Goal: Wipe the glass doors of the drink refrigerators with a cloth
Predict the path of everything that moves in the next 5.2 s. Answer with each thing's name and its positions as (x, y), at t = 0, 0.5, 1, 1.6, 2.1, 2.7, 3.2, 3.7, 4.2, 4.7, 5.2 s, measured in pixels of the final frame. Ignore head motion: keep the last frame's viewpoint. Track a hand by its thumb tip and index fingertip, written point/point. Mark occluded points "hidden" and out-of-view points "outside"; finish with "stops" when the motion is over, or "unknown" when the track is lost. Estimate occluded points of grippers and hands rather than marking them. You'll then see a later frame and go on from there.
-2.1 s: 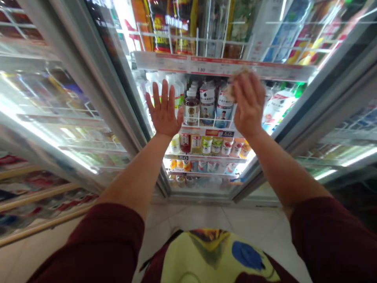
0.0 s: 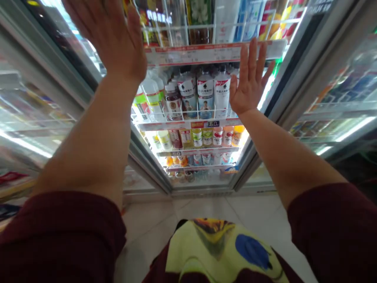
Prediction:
crumpled beige cloth: hidden hidden hidden (185, 118) (152, 98) (163, 106) (195, 110) (210, 91) (197, 89) (170, 72) (135, 21)

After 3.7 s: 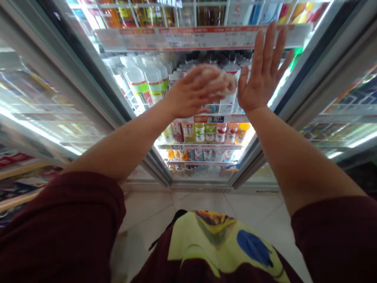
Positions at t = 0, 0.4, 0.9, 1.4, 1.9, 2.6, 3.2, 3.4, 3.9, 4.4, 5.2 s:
crumpled beige cloth: (217, 82) (202, 79) (173, 57) outside outside outside outside (163, 83) (168, 98) (208, 98) (229, 74)
left hand: (208, 94)/(214, 74) (197, 107)/(207, 93) (182, 92)/(185, 68) (165, 63)/(155, 19) outside unknown
right hand: (246, 66)/(256, 33) (246, 66)/(256, 33) (246, 68)/(253, 33) (244, 68)/(252, 35) (244, 70)/(252, 36) (244, 70)/(253, 35) (244, 70)/(252, 35) (243, 70)/(253, 35) (243, 71)/(252, 37) (243, 71)/(252, 38) (225, 99)/(220, 83)

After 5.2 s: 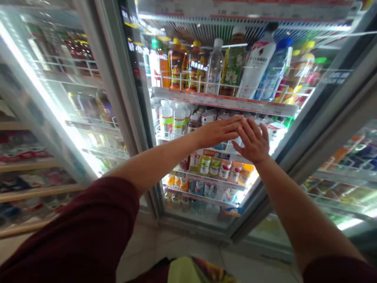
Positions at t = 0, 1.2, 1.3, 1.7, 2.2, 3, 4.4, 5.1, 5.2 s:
crumpled beige cloth: (239, 126) (246, 32) (215, 70) (215, 66) (210, 106) (232, 119) (222, 68) (187, 61) (194, 35)
left hand: (228, 136)/(237, 133) (184, 110)/(184, 88) (184, 110)/(184, 88) (184, 110)/(184, 89) (184, 111)/(184, 89) (183, 110)/(185, 89) stops
right hand: (234, 142)/(231, 130) (237, 72)/(236, 45) (222, 86)/(213, 63) (222, 88)/(214, 59) (226, 105)/(212, 90) (246, 122)/(238, 107) (229, 85)/(219, 65) (201, 59)/(191, 43) (199, 49)/(191, 34)

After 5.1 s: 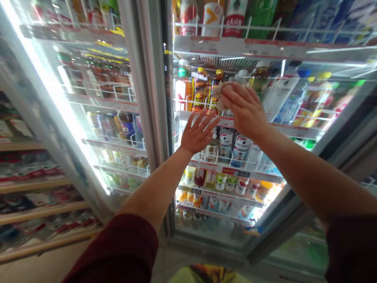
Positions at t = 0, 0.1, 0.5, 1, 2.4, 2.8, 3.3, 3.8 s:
crumpled beige cloth: (224, 94) (235, 75) (230, 67) (277, 61) (260, 158) (282, 153) (242, 151) (235, 117)
right hand: (240, 94)/(230, 80) (240, 87)/(231, 73) (234, 82)/(225, 70) (263, 92)/(258, 73) (278, 157)/(268, 152) (289, 163)/(286, 155) (259, 152)/(248, 144) (242, 126)/(232, 112)

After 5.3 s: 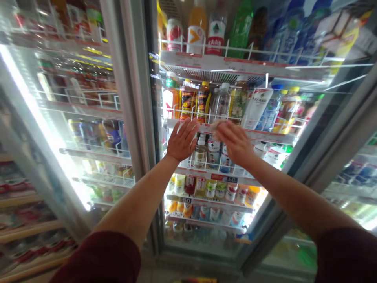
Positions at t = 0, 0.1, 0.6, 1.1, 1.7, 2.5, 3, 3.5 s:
crumpled beige cloth: (219, 130) (222, 109) (236, 87) (247, 112) (200, 153) (211, 96) (197, 142) (205, 156)
right hand: (233, 135)/(221, 124) (232, 124)/(219, 113) (235, 109)/(228, 91) (243, 134)/(240, 117) (213, 151)/(202, 145) (219, 111)/(208, 100) (216, 135)/(204, 129) (216, 157)/(204, 155)

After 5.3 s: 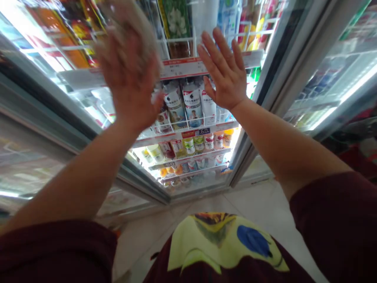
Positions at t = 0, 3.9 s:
crumpled beige cloth: (131, 28) (60, 29)
left hand: (176, 117)/(177, 92) (96, 65)/(111, 52)

